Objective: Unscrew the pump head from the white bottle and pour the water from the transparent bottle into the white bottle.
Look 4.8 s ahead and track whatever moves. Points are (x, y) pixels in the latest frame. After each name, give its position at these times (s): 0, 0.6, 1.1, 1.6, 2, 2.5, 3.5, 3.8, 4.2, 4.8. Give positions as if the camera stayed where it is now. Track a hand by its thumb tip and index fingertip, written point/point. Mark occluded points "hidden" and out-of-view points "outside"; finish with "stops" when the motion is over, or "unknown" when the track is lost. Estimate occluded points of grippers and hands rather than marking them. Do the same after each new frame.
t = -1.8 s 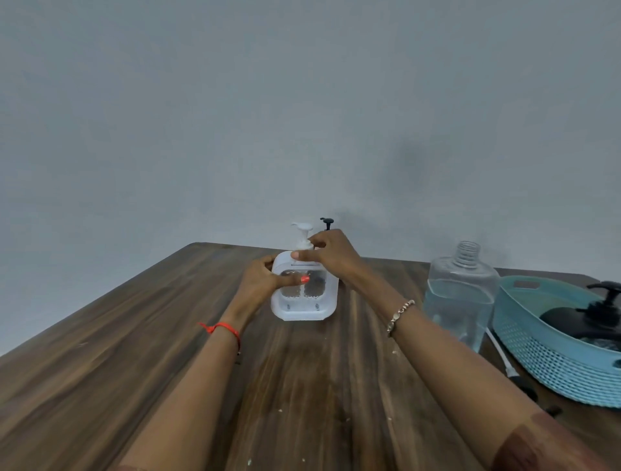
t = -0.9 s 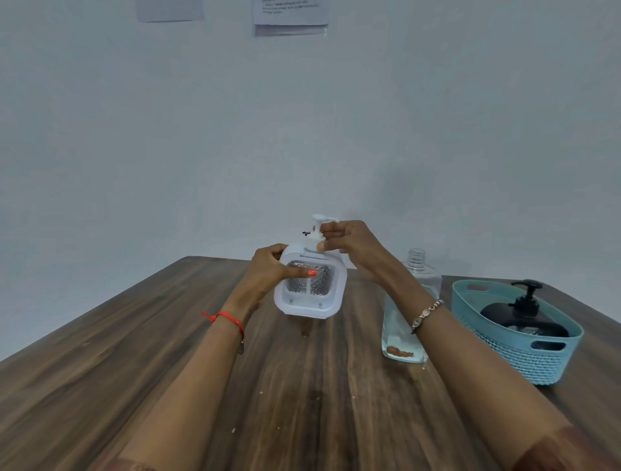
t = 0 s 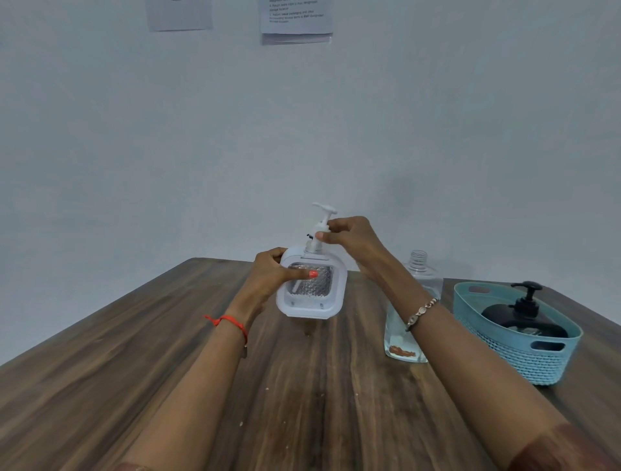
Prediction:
white square dispenser bottle: (311, 283) (289, 295) (282, 290) (312, 284) (333, 282) (338, 288) (341, 285) (341, 286) (340, 291) (341, 294)
white pump head: (322, 226) (348, 208) (330, 354) (339, 357) stops
tall transparent bottle: (411, 312) (411, 312) (411, 312) (411, 312) (413, 310) (415, 284) (421, 275) stops
left hand: (315, 275)/(306, 259) (299, 287)/(286, 273) (290, 278)/(277, 270) (318, 274)/(300, 261) (338, 271)/(319, 255) (344, 279)/(327, 257) (344, 285)/(327, 261) (344, 287)/(328, 263) (346, 291)/(325, 270) (347, 293)/(323, 271)
right hand: (316, 237)/(318, 231) (335, 212)/(345, 209) (342, 351)/(329, 348) (400, 279)/(423, 252) (395, 312)/(406, 291) (394, 291)/(411, 255) (404, 280)/(400, 240) (406, 282)/(398, 241) stops

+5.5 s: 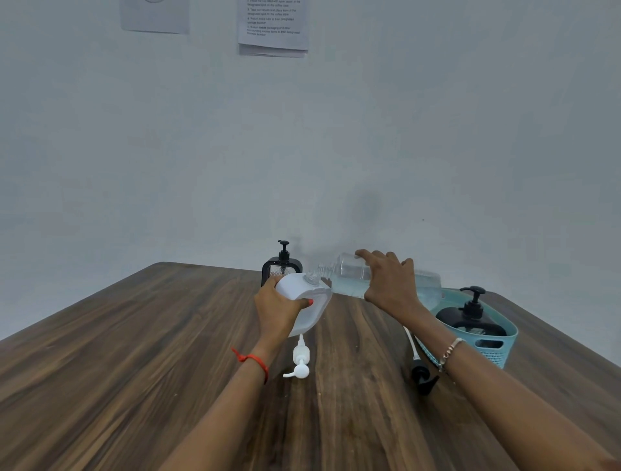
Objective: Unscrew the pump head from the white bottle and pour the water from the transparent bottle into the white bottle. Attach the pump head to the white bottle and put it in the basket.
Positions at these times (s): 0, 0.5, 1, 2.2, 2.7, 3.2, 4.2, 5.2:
white square dispenser bottle: (306, 302) (306, 303) (304, 305) (297, 304) (290, 300) (278, 294) (306, 279) (316, 279)
white pump head: (301, 358) (301, 358) (301, 358) (301, 358) (301, 358) (300, 359) (342, 182) (324, 234)
tall transparent bottle: (380, 280) (380, 280) (378, 281) (367, 305) (371, 316) stops
left hand: (311, 299)/(290, 279) (312, 300)/(288, 280) (311, 300)/(288, 283) (299, 297)/(282, 284) (291, 293)/(278, 280) (280, 284)/(265, 273) (308, 269)/(296, 253) (317, 268)/(308, 255)
right hand: (368, 284)/(357, 249) (369, 285)/(357, 249) (370, 285)/(355, 251) (350, 304)/(367, 278) (355, 297)/(388, 263) (308, 354)/(285, 343) (332, 186)/(335, 193) (315, 238)/(323, 234)

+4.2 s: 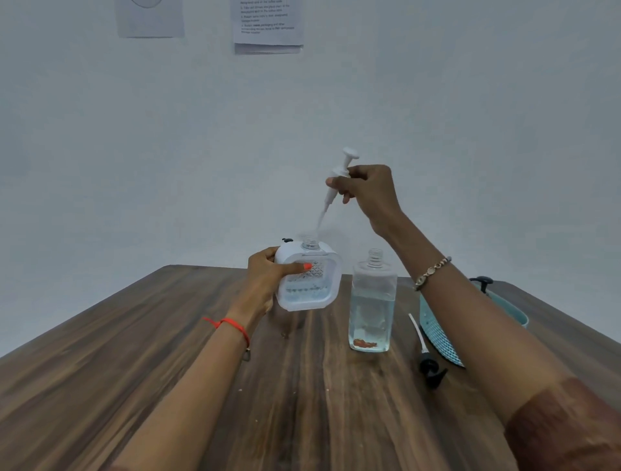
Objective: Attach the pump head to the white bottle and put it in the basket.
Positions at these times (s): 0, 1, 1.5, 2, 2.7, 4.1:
white square dispenser bottle: (309, 276) (318, 276) (319, 279) (325, 282) (323, 287) (385, 280)
white pump head: (339, 177) (323, 231) (321, 236) (329, 238) (328, 243) (394, 235)
left hand: (310, 266)/(298, 250) (319, 265)/(310, 252) (320, 269)/(309, 255) (326, 273)/(315, 257) (325, 276)/(312, 260) (390, 264)/(373, 247)
right hand: (330, 182)/(333, 189) (315, 234)/(323, 231) (319, 240)/(321, 224) (316, 248)/(323, 243) (320, 251)/(317, 249) (392, 216)/(389, 210)

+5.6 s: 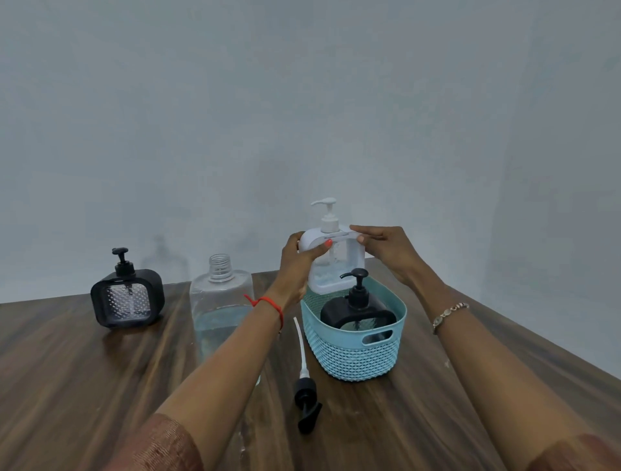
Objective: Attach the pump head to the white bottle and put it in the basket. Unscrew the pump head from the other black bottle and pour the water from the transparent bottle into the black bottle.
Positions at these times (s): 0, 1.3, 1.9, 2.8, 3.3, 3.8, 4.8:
white square dispenser bottle: (334, 259) (334, 294) (329, 295) stops
white pump head: (330, 218) (344, 277) stops
black square dispenser bottle: (128, 298) (128, 298) (128, 298) (128, 298) (128, 298) (132, 299) (123, 319)
black pump head: (123, 264) (123, 264) (123, 264) (123, 264) (120, 263) (117, 263) (74, 270)
left hand: (328, 243)/(315, 234) (327, 292)/(315, 287) (320, 289)/(316, 298) (329, 279)/(316, 275) (120, 232)/(134, 227) (103, 299)/(73, 283) (76, 328)/(72, 305)
right hand: (359, 238)/(354, 227) (377, 289)/(361, 289) (375, 291)/(361, 292) (388, 251)/(378, 242) (142, 219)/(136, 208) (109, 290)/(136, 267) (47, 285)/(70, 292)

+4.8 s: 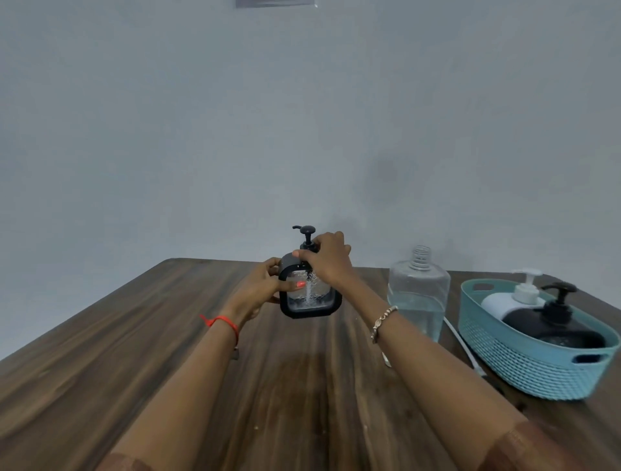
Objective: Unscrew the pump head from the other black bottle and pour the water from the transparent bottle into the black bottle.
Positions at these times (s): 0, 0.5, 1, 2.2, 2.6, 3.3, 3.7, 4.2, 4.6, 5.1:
tall transparent bottle: (417, 302) (417, 302) (417, 302) (417, 302) (417, 302) (416, 314) (419, 307) (450, 276) (452, 269) (450, 268)
black square dispenser bottle: (310, 286) (310, 304) (313, 310) (272, 307) (281, 301) (323, 295) (328, 300) (333, 293) (338, 294) (340, 297)
black pump head: (308, 243) (318, 264) (327, 268) (349, 305) (338, 397) stops
left hand: (301, 286)/(296, 268) (305, 312)/(302, 287) (310, 319)/(305, 293) (276, 314)/(262, 301) (291, 300)/(268, 292) (327, 292)/(317, 274) (333, 300)/(323, 277) (347, 298)/(322, 270) (355, 301)/(327, 272) (353, 304)/(327, 277)
right hand: (293, 251)/(303, 258) (315, 274)/(315, 258) (323, 281)/(324, 264) (331, 323)/(334, 291) (351, 386)/(324, 368) (397, 313)/(406, 285) (399, 307)/(423, 280) (426, 284)/(420, 232) (436, 278)/(417, 229) (440, 272)/(415, 226)

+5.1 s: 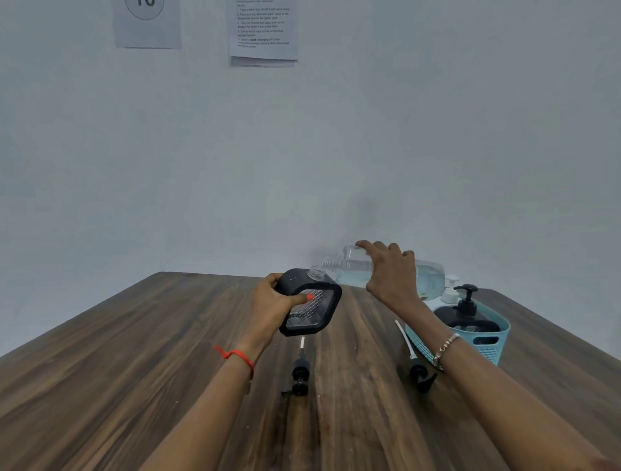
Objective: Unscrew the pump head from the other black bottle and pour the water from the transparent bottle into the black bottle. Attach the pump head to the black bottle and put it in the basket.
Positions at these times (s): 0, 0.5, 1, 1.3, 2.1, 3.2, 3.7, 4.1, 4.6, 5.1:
tall transparent bottle: (384, 272) (386, 272) (389, 274) (387, 274) (387, 273) (387, 272) (384, 274) (383, 275) (366, 292) (366, 312)
black square dispenser bottle: (309, 302) (312, 305) (315, 308) (314, 310) (314, 312) (313, 313) (310, 315) (309, 316) (301, 316) (288, 318)
left hand: (311, 298)/(292, 279) (313, 302)/(296, 282) (316, 305)/(303, 287) (316, 306)/(301, 287) (317, 307)/(302, 290) (314, 308)/(299, 291) (312, 309)/(297, 292) (311, 310)/(296, 294) (301, 309)/(288, 295) (287, 312)/(276, 298)
right hand: (376, 275)/(359, 240) (378, 274)/(360, 240) (382, 275)/(362, 242) (380, 276)/(360, 243) (379, 275)/(359, 242) (379, 275)/(357, 242) (376, 276)/(354, 243) (375, 277)/(355, 244) (347, 297)/(363, 265) (356, 311)/(366, 290)

